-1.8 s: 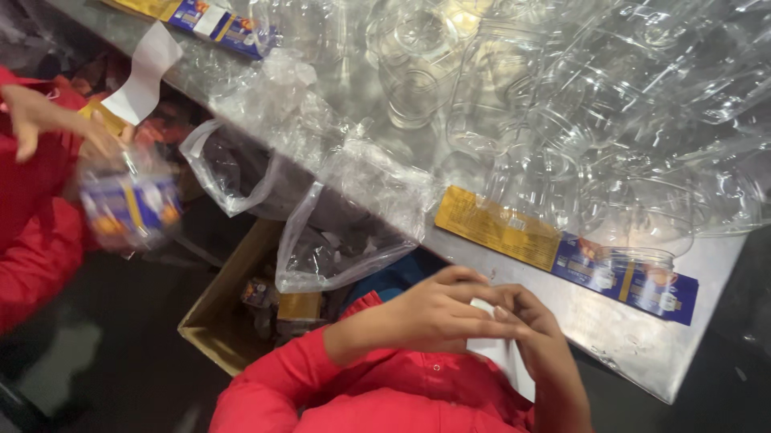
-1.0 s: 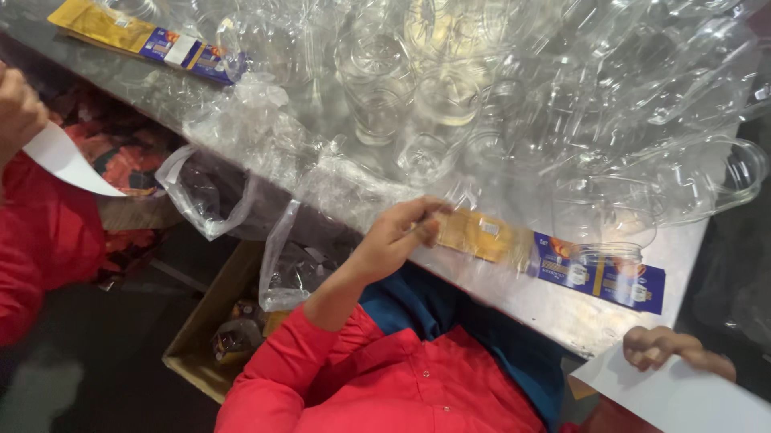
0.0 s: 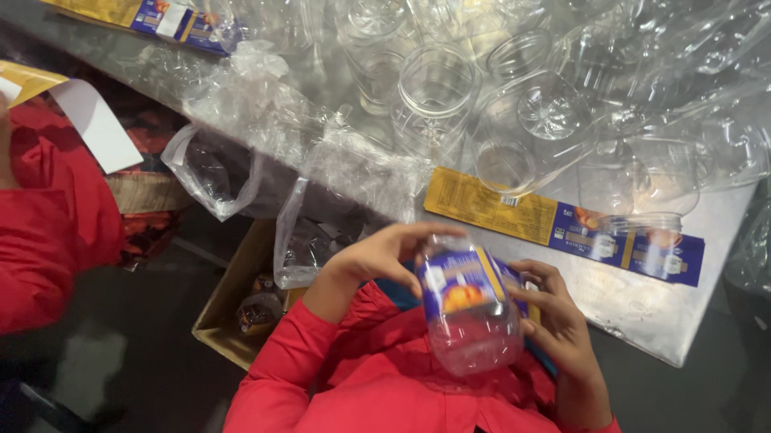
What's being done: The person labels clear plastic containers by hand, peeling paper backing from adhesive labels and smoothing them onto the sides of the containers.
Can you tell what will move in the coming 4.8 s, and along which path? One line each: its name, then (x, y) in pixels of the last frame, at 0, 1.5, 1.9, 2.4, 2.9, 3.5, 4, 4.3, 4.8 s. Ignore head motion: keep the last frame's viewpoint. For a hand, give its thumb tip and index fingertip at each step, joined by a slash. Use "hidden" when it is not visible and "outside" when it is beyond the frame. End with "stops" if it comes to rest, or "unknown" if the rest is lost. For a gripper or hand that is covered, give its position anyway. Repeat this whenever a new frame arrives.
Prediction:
clear plastic jar: (470, 308) (391, 274) (346, 281) (298, 288) stops
purple and yellow label: (464, 286) (398, 274) (351, 282) (298, 290) stops
purple and yellow label: (557, 225) (557, 225) (551, 218) (541, 282) (546, 295) (589, 312) (511, 319) (518, 314) (520, 306)
left hand: (421, 302)/(465, 234) (391, 230)/(386, 220) (328, 231)/(307, 232) (476, 279)/(487, 251) (467, 263)/(474, 267) (438, 258)/(445, 250) (473, 288)/(478, 271) (472, 277)/(485, 266) (349, 220)/(353, 211)
right hand: (518, 330)/(510, 299) (498, 258)/(516, 230) (494, 225)/(492, 216) (490, 312)/(493, 295) (511, 295)/(506, 288) (716, 365)/(711, 341) (490, 307)/(491, 288) (496, 292)/(495, 278) (529, 291)/(519, 282)

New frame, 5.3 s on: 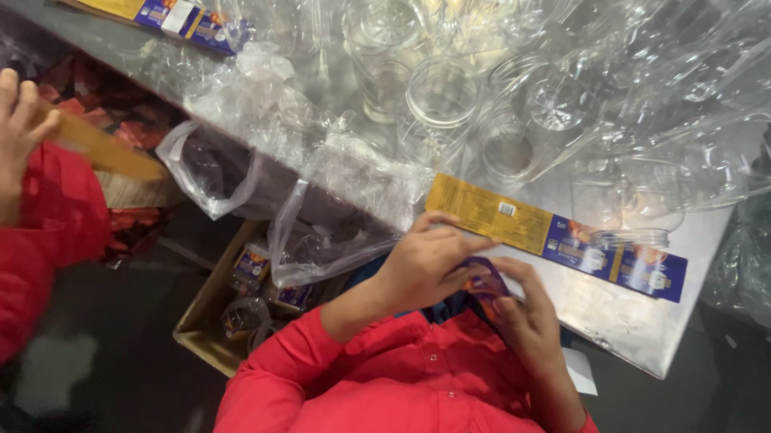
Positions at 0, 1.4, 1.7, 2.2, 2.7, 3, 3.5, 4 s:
clear plastic jar: (438, 112) (459, 339) (464, 327) (508, 254) (508, 240) (517, 280) (519, 277) (270, 273)
purple and yellow label: (500, 292) (459, 342) (457, 307) (498, 242) (516, 246) (524, 277) (525, 275) (274, 274)
left hand: (476, 269)/(490, 237) (408, 350)/(479, 281) (417, 323)/(464, 252) (477, 273)/(423, 177) (504, 279)/(477, 212) (506, 284)/(498, 233) (505, 272)/(495, 227) (270, 241)/(254, 227)
right hand: (498, 293)/(493, 272) (493, 349)/(488, 326) (510, 346)/(500, 312) (505, 296)/(517, 276) (488, 322)/(506, 310) (509, 301)/(533, 301) (525, 279)/(561, 250) (548, 279)/(559, 260)

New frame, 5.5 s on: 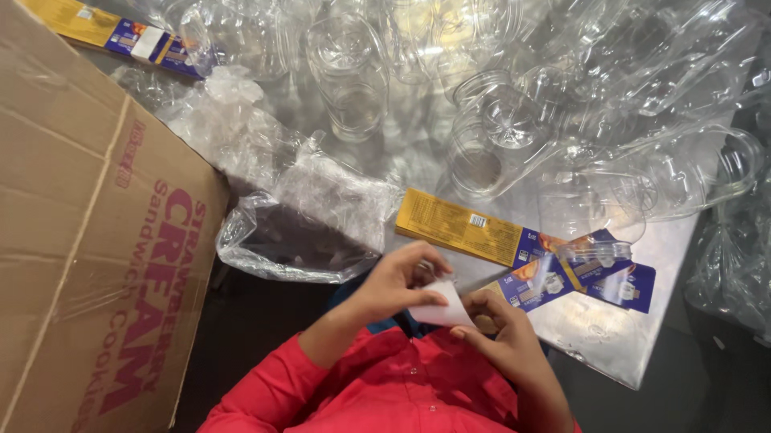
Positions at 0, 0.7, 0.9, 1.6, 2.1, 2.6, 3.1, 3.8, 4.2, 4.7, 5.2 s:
clear plastic jar: (496, 138) (496, 138) (496, 138) (496, 138) (496, 138) (496, 138) (496, 138) (517, 180) (471, 360) (470, 368) (511, 314)
purple and yellow label: (506, 292) (537, 306) (522, 309) (485, 344) (482, 346) (503, 346) (483, 301) (646, 365) (464, 373) (466, 365) (493, 276)
left hand: (443, 299)/(447, 275) (442, 269)/(453, 273) (482, 341)/(492, 310) (459, 316)/(459, 288) (450, 290)/(458, 289) (318, 234)/(319, 233) (457, 277)/(460, 247) (463, 215)/(473, 134) (422, 316)/(479, 303) (415, 363)/(475, 307) (449, 287)/(468, 229)
right hand: (459, 327)/(465, 310) (507, 320)/(502, 303) (511, 360)/(509, 345) (520, 337)/(548, 311) (493, 330)/(486, 311) (518, 326)/(508, 316) (505, 323)/(501, 293) (662, 349)/(651, 341) (501, 363)/(496, 345) (500, 360)/(492, 343) (522, 354)/(534, 315)

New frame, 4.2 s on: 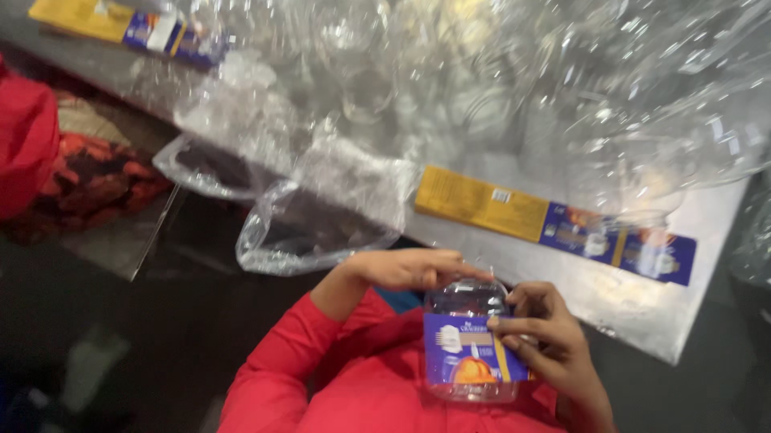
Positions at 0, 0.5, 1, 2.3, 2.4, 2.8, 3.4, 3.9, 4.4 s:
clear plastic jar: (470, 337) (473, 344) (514, 287) (495, 296) (407, 311) (267, 294) hidden hidden hidden
purple and yellow label: (470, 349) (475, 341) (500, 249) (496, 300) (412, 313) (265, 300) hidden hidden hidden
purple and yellow label: (546, 223) (546, 223) (546, 223) (546, 223) (546, 223) (550, 222) (522, 294) (544, 290) (565, 334)
left hand: (426, 293)/(488, 277) (423, 339)/(485, 281) (454, 262)/(474, 201) (459, 279)/(468, 240) (391, 269)/(402, 248) (344, 241)/(332, 223) (472, 290)/(476, 277) (450, 252)/(458, 257) (477, 268)/(486, 257)
right hand: (513, 337)/(507, 320) (513, 334)/(504, 318) (536, 327)/(548, 287) (549, 279)/(570, 245) (527, 265)/(545, 240) (504, 236)/(501, 221) (472, 316)/(477, 298) (517, 293)/(511, 281) outside

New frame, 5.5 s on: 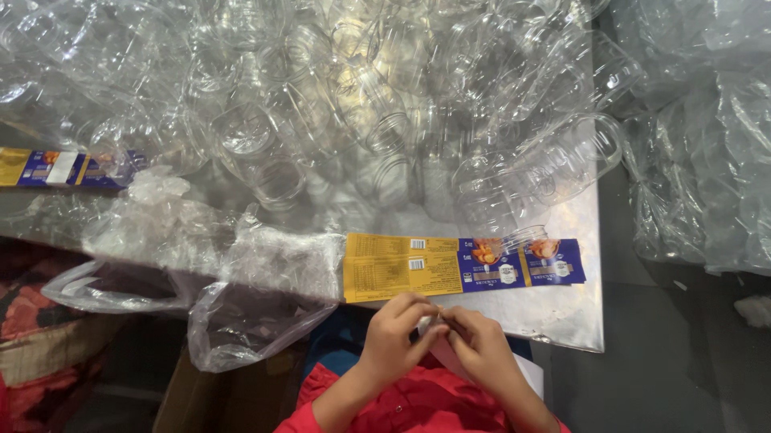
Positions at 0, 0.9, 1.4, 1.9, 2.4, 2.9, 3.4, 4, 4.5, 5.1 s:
clear plastic jar: (500, 202) (500, 202) (500, 202) (477, 273) (445, 391) (449, 387) (437, 272) (453, 308) (437, 312) (201, 411)
purple and yellow label: (482, 361) (442, 354) (547, 350) (629, 373) (435, 390) (445, 378) (425, 264) (452, 308) (440, 315) (199, 411)
left hand: (436, 323)/(432, 310) (353, 316)/(350, 313) (471, 274)/(476, 243) (465, 273)/(467, 258) (415, 382)/(455, 322) (410, 399)/(456, 314) (420, 299)/(391, 226) (462, 319)/(425, 260) (456, 319)/(422, 266) (320, 325)/(297, 295)
right hand: (451, 333)/(444, 316) (448, 328)/(436, 308) (557, 324)/(561, 310) (611, 353)/(636, 334) (468, 386)/(463, 373) (484, 379)/(473, 362) (466, 355)/(469, 327) (460, 346)/(481, 334) (481, 317)/(493, 271) (405, 286)/(398, 277)

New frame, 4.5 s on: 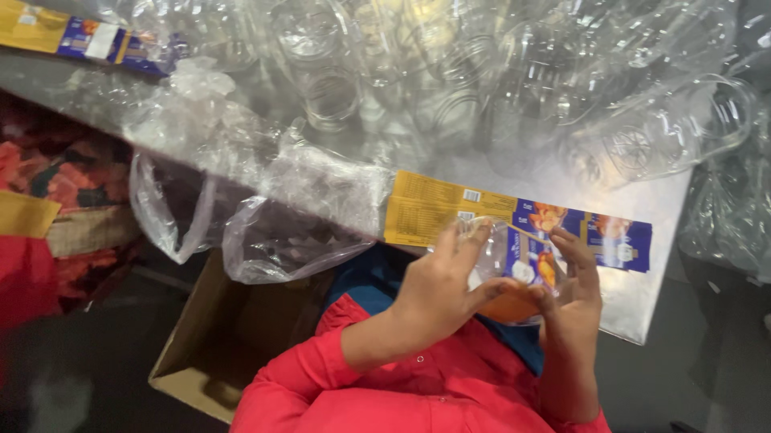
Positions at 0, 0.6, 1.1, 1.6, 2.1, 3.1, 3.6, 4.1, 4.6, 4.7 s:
clear plastic jar: (512, 271) (228, 320) stops
purple and yellow label: (520, 274) (227, 319) stops
purple and yellow label: (516, 225) (503, 226) (506, 285) (522, 282) (606, 303) (515, 309) (495, 305) (470, 311) (470, 326) (472, 327)
left hand: (507, 282)/(478, 220) (354, 260)/(337, 225) (447, 279)/(457, 256) (420, 236)/(429, 231) (450, 237)/(455, 226) (447, 259)/(455, 261) (429, 252)/(434, 250) (365, 238)/(371, 239) (297, 232)/(296, 223) (299, 229)/(296, 221)
right hand: (532, 285)/(553, 240) (447, 238)/(441, 227) (468, 305)/(474, 287) (511, 288)/(506, 274) outside (517, 296)/(512, 280) (498, 287)/(494, 277) (483, 301)/(476, 291) stops

